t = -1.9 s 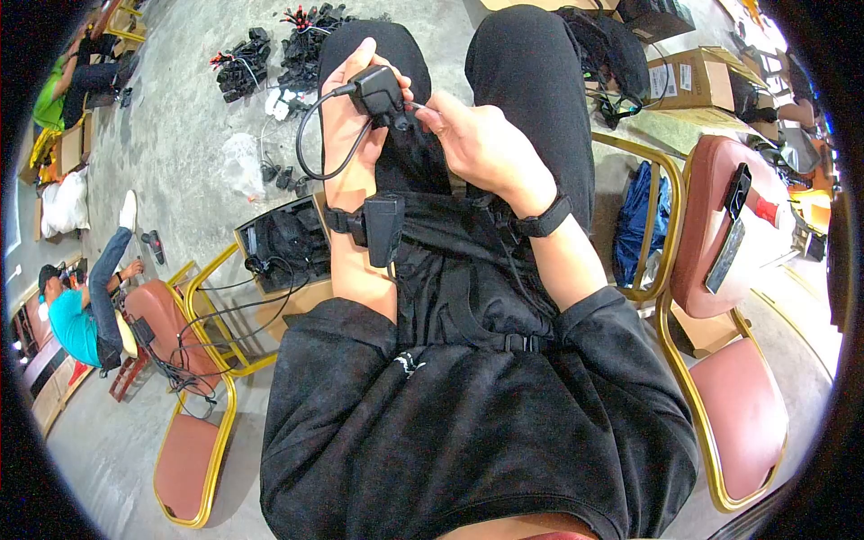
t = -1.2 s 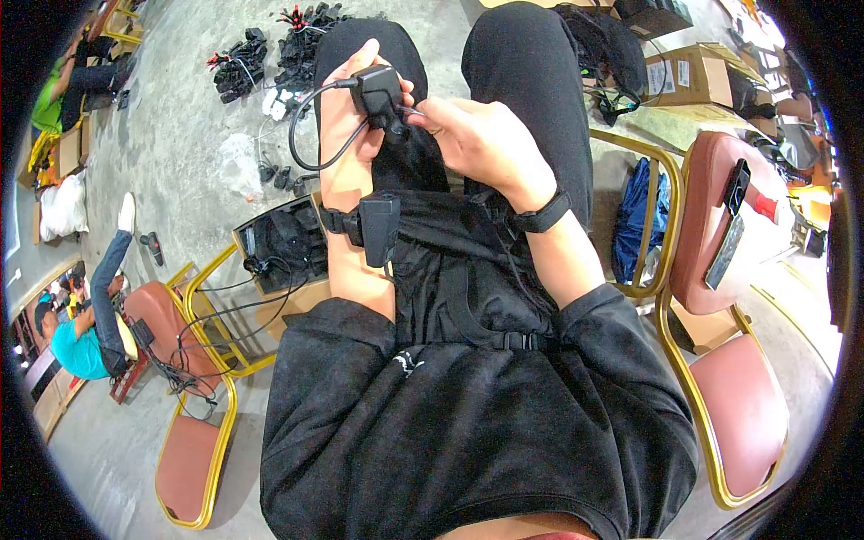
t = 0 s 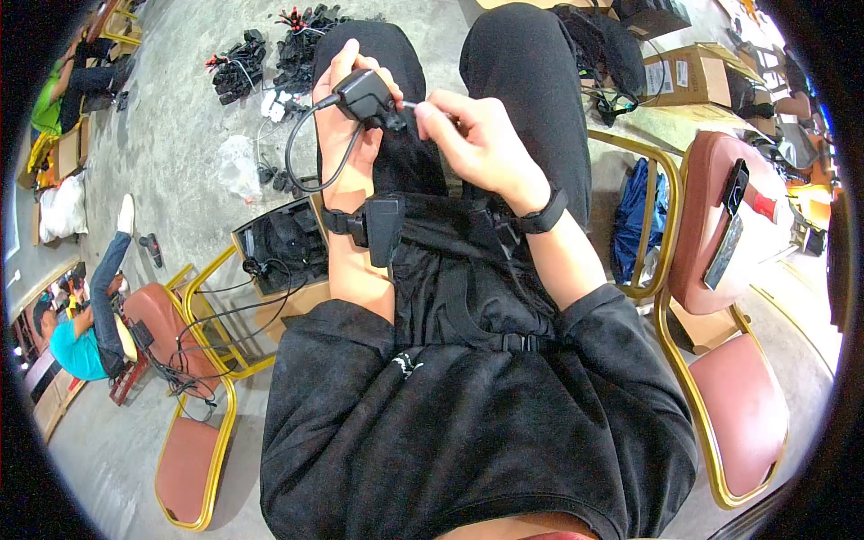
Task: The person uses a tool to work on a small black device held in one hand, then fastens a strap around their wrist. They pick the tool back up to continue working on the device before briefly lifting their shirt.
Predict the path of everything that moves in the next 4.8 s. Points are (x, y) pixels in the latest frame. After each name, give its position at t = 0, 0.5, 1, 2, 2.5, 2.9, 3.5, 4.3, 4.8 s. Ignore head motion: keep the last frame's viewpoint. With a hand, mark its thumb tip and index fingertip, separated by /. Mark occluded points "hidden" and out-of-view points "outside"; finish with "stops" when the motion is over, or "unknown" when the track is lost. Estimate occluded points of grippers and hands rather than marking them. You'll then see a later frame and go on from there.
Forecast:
small black device with looped cable: (365, 97) (366, 97) (364, 97) (378, 102) (372, 103) (374, 100) (383, 103) (382, 101) (369, 100)
metal hex key: (413, 105) (440, 117) (404, 109) (421, 121) (437, 126) (427, 131) (430, 125) (430, 133) (414, 114)
left hand: (342, 50)/(363, 70) (350, 47)/(369, 69) (338, 48)/(356, 68) (365, 46)/(384, 76) (355, 47)/(376, 69) (357, 45)/(380, 73) (365, 47)/(386, 77) (378, 49)/(385, 73) (364, 51)/(369, 70)
right hand: (418, 113)/(432, 127) (411, 124)/(423, 122) (409, 118)/(421, 125) (409, 128)/(435, 136) (409, 126)/(432, 134) (407, 135)/(432, 133) (411, 134)/(437, 139) (409, 128)/(441, 132) (405, 122)/(419, 142)

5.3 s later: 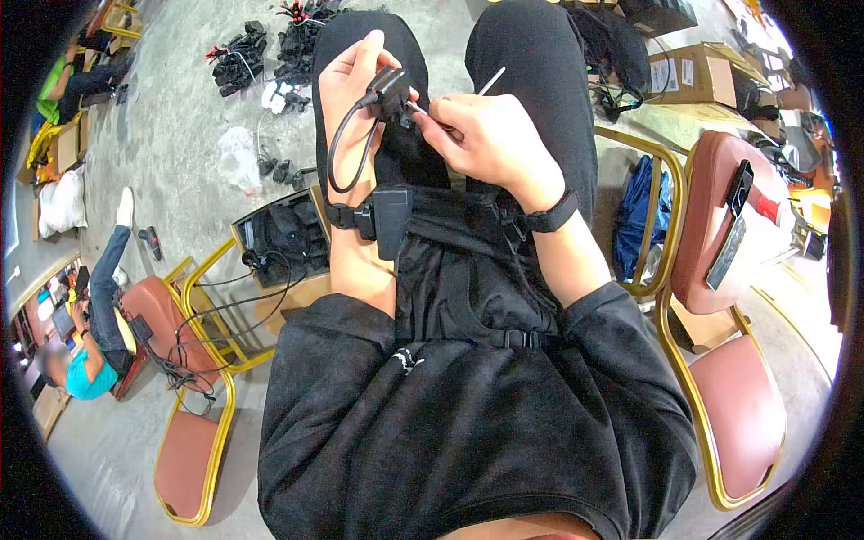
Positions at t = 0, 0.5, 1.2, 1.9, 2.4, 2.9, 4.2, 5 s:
small black device with looped cable: (389, 93) (390, 86) (367, 80) stops
metal hex key: (440, 126) (430, 105) (415, 88) (418, 93) (410, 90) (411, 89) stops
left hand: (377, 35)/(391, 64) (379, 30)/(394, 58) (348, 34)/(368, 51) stops
right hand: (419, 120)/(449, 126) (420, 114)/(434, 124) (423, 96)/(427, 104) (416, 107)/(428, 99) (413, 104)/(424, 104) (417, 109)/(425, 115) (421, 100)/(431, 118) (422, 105)/(430, 124)

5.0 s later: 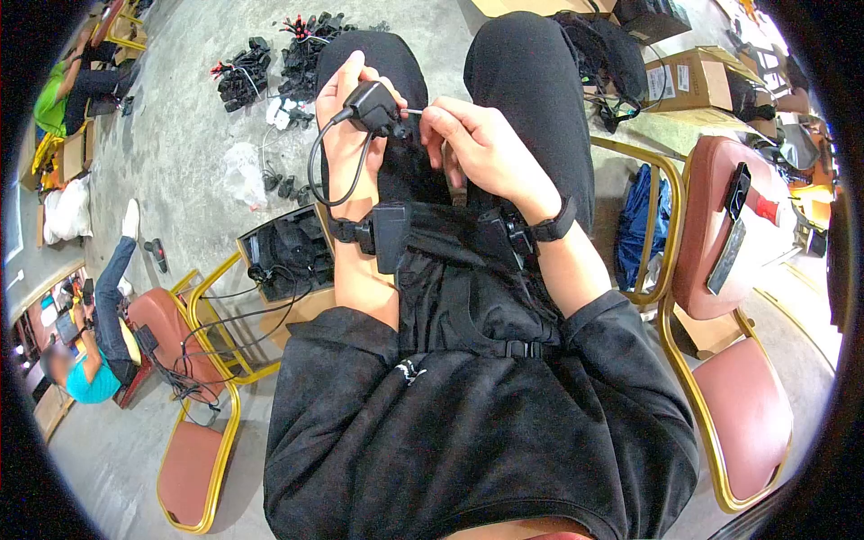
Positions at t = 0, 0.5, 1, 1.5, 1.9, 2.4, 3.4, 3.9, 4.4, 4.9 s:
left hand: (352, 58)/(370, 79) (355, 56)/(373, 79) (350, 56)/(370, 79) (345, 60)/(366, 77) (352, 58)/(372, 80) (344, 57)/(362, 79) (333, 60)/(352, 81) (340, 58)/(363, 78) (344, 57)/(363, 78) (342, 59)/(355, 87)
right hand: (421, 132)/(429, 150) (418, 125)/(428, 119) (418, 127)/(425, 115) (422, 120)/(424, 129) (419, 130)/(426, 115) (425, 124)/(425, 112) (426, 122)/(422, 113) (427, 124)/(425, 112) (422, 121)/(422, 106) (421, 125)/(422, 114)

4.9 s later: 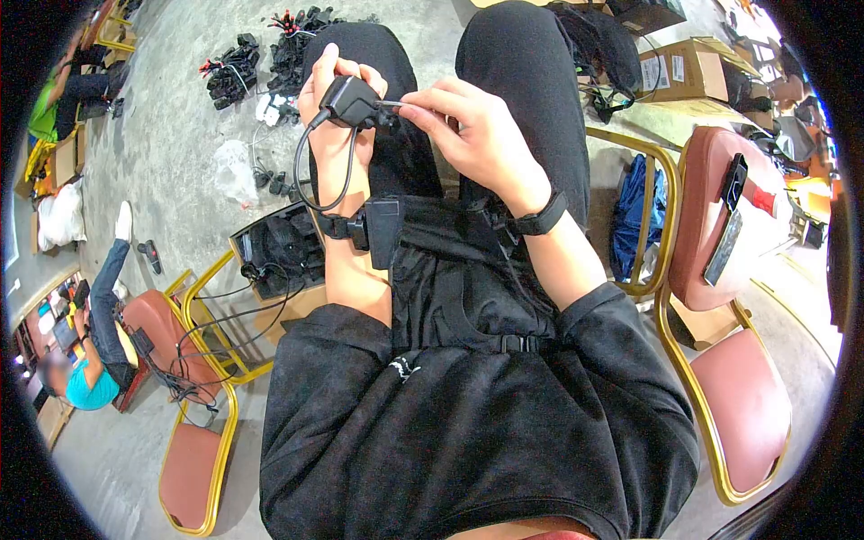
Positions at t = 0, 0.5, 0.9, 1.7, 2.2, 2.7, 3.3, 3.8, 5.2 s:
small black device with looped cable: (351, 101) (355, 89) (373, 74) (382, 62) (376, 66) (374, 58) (379, 60) (375, 57) (371, 57)
metal hex key: (398, 104) (400, 98) (410, 84) (412, 87) (413, 85) (412, 86) (415, 89) (410, 89) (407, 86)
left hand: (326, 52)/(340, 80) (325, 57)/(353, 62) (289, 51)/(394, 41) (386, 45)/(380, 20) (385, 51)/(381, 25) (388, 54)/(372, 24) (393, 56)/(380, 26) (391, 57)/(375, 23) (385, 53)/(370, 22)
right hand: (408, 117)/(409, 105) (412, 109)/(410, 98) (421, 96)/(414, 97) (421, 98)/(411, 100) (417, 99)/(418, 87) (416, 101)/(413, 94) (418, 103)/(420, 87) (416, 109)/(416, 91) (416, 100)/(409, 98)

